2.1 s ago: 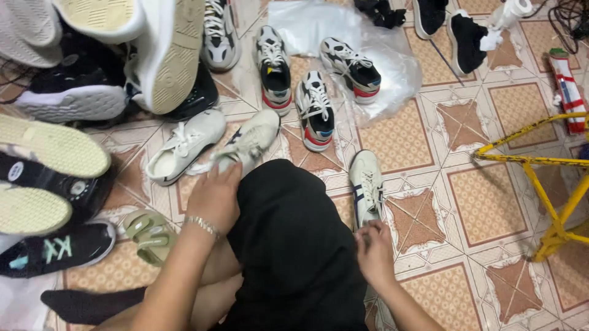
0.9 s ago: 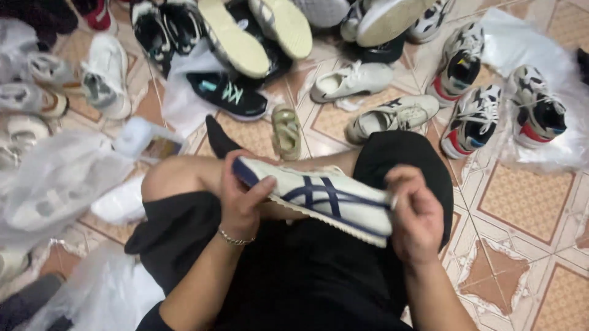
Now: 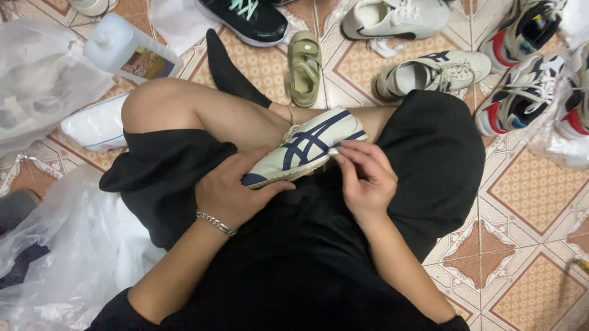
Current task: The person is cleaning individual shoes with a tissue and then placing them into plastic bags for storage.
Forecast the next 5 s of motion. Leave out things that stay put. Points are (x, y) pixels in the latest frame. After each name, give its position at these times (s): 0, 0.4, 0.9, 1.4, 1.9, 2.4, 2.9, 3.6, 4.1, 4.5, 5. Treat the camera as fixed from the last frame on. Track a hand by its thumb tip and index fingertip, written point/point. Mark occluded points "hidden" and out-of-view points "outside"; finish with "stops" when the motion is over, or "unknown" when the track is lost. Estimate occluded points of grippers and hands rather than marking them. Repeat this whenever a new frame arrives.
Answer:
cream sneaker with navy stripes: (306, 149) (303, 150) (304, 152) (300, 150) (293, 149) (294, 146) (294, 145) (295, 147) stops
small white tissue wad: (333, 152) (314, 162) (325, 165) (336, 169) (326, 152) (308, 159) (307, 160) (306, 165) (299, 175) (303, 169) (303, 172)
left hand: (291, 187)/(266, 146) (289, 189)/(269, 153) (288, 189)/(271, 155) (284, 190)/(271, 165) (278, 180)/(265, 157) (277, 178)/(267, 155) (278, 178)/(267, 157) (282, 181)/(269, 158) (281, 182)/(274, 159) (283, 179)/(276, 163) (284, 179)/(280, 162)
right hand: (335, 152)/(339, 149) (314, 153)/(314, 157) (297, 166)/(297, 170) (339, 167)/(337, 169) (329, 151)/(331, 147) (310, 149)/(311, 157) (308, 151)/(311, 158) (306, 158)/(308, 164) (297, 169)/(302, 174) (302, 166)/(307, 170) (303, 166)/(308, 171)

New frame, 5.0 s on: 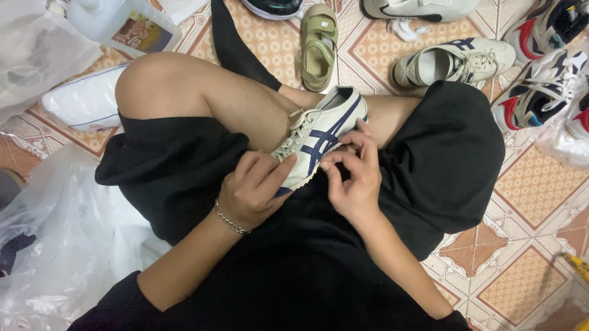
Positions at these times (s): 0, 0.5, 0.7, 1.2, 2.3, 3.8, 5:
small white tissue wad: (320, 164) (316, 172) (305, 183) (311, 178) (304, 181) (338, 163) (308, 176)
right hand: (321, 158)/(325, 163) (317, 166)/(319, 171) (303, 178)/(305, 181) (310, 171)/(312, 176) (305, 172)/(306, 181) (344, 161)/(344, 163) (308, 170)/(308, 174)

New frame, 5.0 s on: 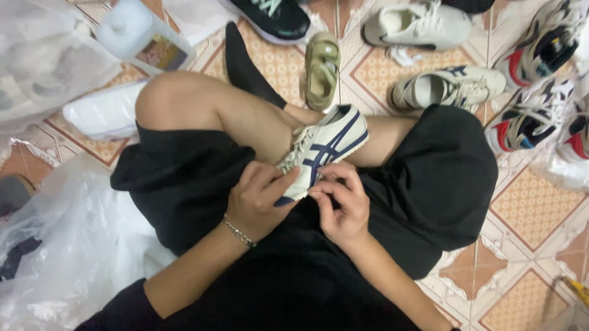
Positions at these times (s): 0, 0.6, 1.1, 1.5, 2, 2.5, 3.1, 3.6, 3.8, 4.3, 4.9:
cream sneaker with navy stripes: (323, 152) (314, 170) stops
translucent plastic bottle with label: (144, 40) (144, 40) (144, 40) (144, 40) (144, 40) (144, 40) (150, 28) (161, 8) (159, 40) (108, 23) (130, 9)
small white tissue wad: (311, 192) (381, 153) hidden hidden hidden hidden hidden hidden hidden hidden hidden
crumpled white tissue piece: (403, 56) (403, 56) (397, 61) (372, 48) (369, 44) (360, 52) (383, 61) stops
small white tissue wad: hidden hidden hidden hidden hidden (407, 37) (438, 38) (318, 75) (292, 77) (283, 89) (386, 96)
left hand: (304, 189)/(299, 169) (300, 223)/(304, 195) (299, 89)/(299, 81) (344, 70)/(345, 52) (364, 41)/(367, 40) (354, 70)/(351, 13) (173, 51)/(128, 7) (182, 24)/outside (236, 66)/(208, 37) (236, 67)/(238, 77) (171, 31)/outside
right hand: (312, 186)/(311, 190) (384, 160)/(385, 155) (397, 80)/(393, 72) (376, 72)/(376, 60) (369, 61)/(382, 28) (415, 48)/(418, 31) (451, 35)/(452, 27) (320, 86)/(323, 58) (293, 94)/(297, 58) (286, 104)/(287, 77) (385, 97)/(404, 77)

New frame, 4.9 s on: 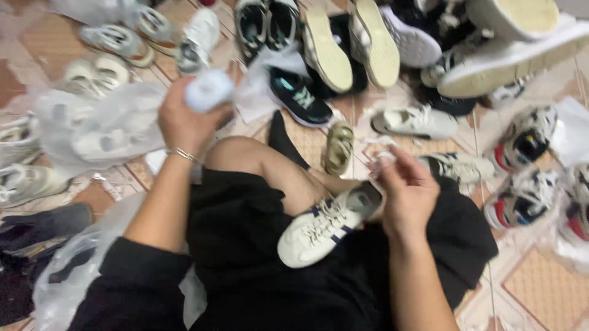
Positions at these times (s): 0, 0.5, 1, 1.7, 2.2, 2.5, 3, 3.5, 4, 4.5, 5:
cream sneaker with navy stripes: (327, 225) (327, 225) (333, 227) (335, 210) (336, 211) (336, 212) (335, 212) (335, 213) (348, 216) (378, 227) (371, 225)
translucent plastic bottle with label: (210, 96) (223, 115) stops
small white tissue wad: (382, 160) (421, 183) (429, 183) (403, 205) (390, 202) (389, 202) (372, 210) (403, 212) (438, 214) (422, 243) (412, 243)
left hand: (231, 110)/(196, 82) (220, 119)/(159, 66) (365, 244)/(351, 221) (369, 192)/(367, 191) (372, 196)/(367, 197) (370, 197)/(365, 199) (370, 195)/(365, 198) (371, 196)/(364, 199) (377, 204)/(372, 208) (391, 264)/(382, 206) (382, 248)/(375, 201)
right hand: (380, 160)/(395, 147) (423, 191)/(432, 182) (428, 186)/(432, 179) (396, 207)/(407, 200) (391, 199)/(390, 196) (391, 197)/(390, 200) (371, 205)/(373, 209) (375, 206)/(374, 210) (441, 214)/(438, 215) (430, 241)/(426, 246) (420, 242)/(416, 246)

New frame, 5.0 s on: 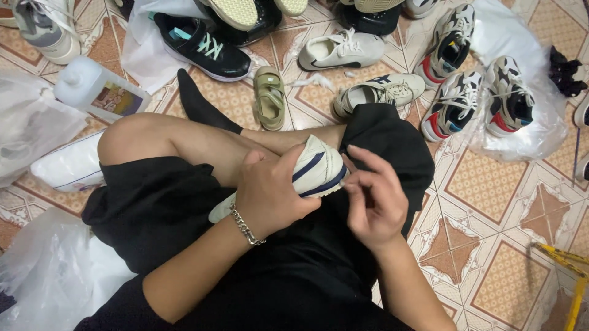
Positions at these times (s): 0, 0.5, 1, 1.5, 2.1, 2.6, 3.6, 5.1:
cream sneaker with navy stripes: (304, 175) (307, 174) (307, 173) (309, 173) (298, 168) (288, 172) (292, 167) (263, 178)
small white tissue wad: (344, 182) (351, 179) (344, 184) (339, 190) (345, 188) (316, 203) (310, 206) (275, 197)
left hand: (320, 194)/(304, 149) (325, 194)/(306, 147) (323, 193)/(305, 150) (328, 192)/(309, 152) (317, 204)/(294, 137) (299, 210)/(297, 151) (311, 202)/(312, 142) (263, 224)/(241, 209)
right hand: (352, 179)/(349, 184) (358, 172)/(353, 179) (350, 176)/(345, 185) (344, 183)/(341, 191) (351, 184)/(351, 187) (318, 197)/(317, 200) (317, 198)/(313, 208) (274, 191)/(275, 190)

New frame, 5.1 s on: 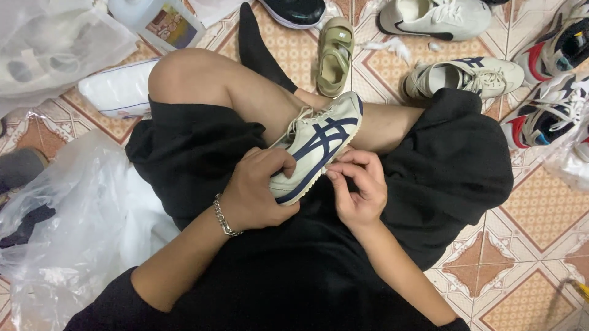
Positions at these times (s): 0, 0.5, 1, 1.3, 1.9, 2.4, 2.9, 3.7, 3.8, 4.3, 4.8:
cream sneaker with navy stripes: (318, 149) (320, 147) (321, 148) (322, 147) (328, 143) (334, 161) (333, 156) (309, 163) (310, 165) stops
small white tissue wad: (325, 171) (317, 188) (324, 181) (322, 187) (318, 202) (354, 193) (344, 194) (334, 171) (328, 180) (340, 174) (332, 180)
left hand: (308, 197)/(289, 177) (313, 196)/(299, 179) (310, 198)/(306, 180) (314, 195)/(309, 179) (319, 196)/(331, 166) (337, 206)/(347, 140) (329, 206)/(330, 137) (287, 207)/(302, 169) (290, 210)/(305, 172) (293, 210)/(315, 180) (293, 213)/(314, 181)
right hand: (325, 165)/(327, 165) (319, 183)/(319, 186) (328, 176)/(327, 182) (327, 180)/(324, 187) (321, 196)/(322, 198) (357, 191)/(356, 195) (351, 196)/(346, 196) (337, 165)/(334, 168) (331, 172)/(330, 178) (341, 168)/(340, 173) (333, 176)/(334, 181)

